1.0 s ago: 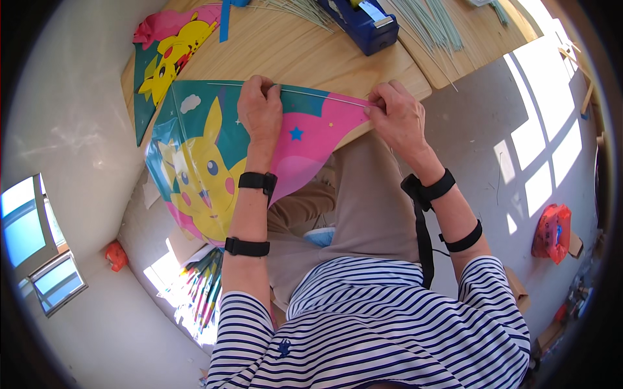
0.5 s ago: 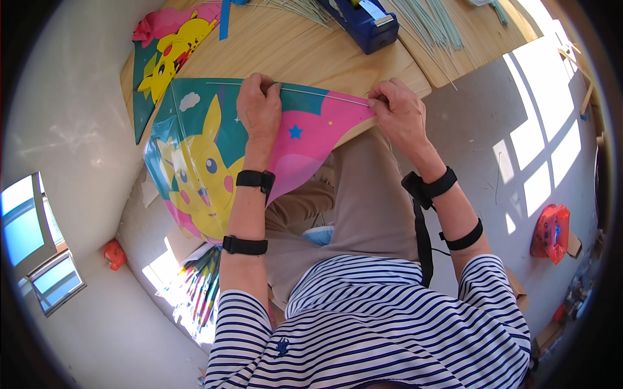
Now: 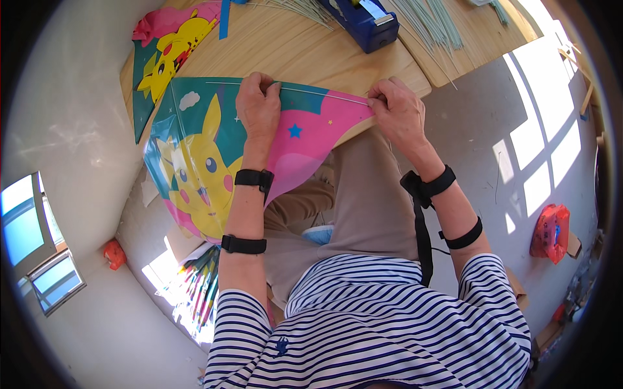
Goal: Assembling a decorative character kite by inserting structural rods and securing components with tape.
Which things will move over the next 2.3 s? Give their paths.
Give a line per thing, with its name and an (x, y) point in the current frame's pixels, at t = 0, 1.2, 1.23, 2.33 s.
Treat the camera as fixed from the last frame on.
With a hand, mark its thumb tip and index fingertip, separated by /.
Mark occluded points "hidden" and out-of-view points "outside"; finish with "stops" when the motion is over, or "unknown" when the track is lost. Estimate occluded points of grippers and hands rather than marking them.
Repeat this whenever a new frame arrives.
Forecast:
left hand: (277, 85)/(270, 85) (279, 87)/(274, 83) (280, 87)/(275, 83) (326, 97)/(326, 93)

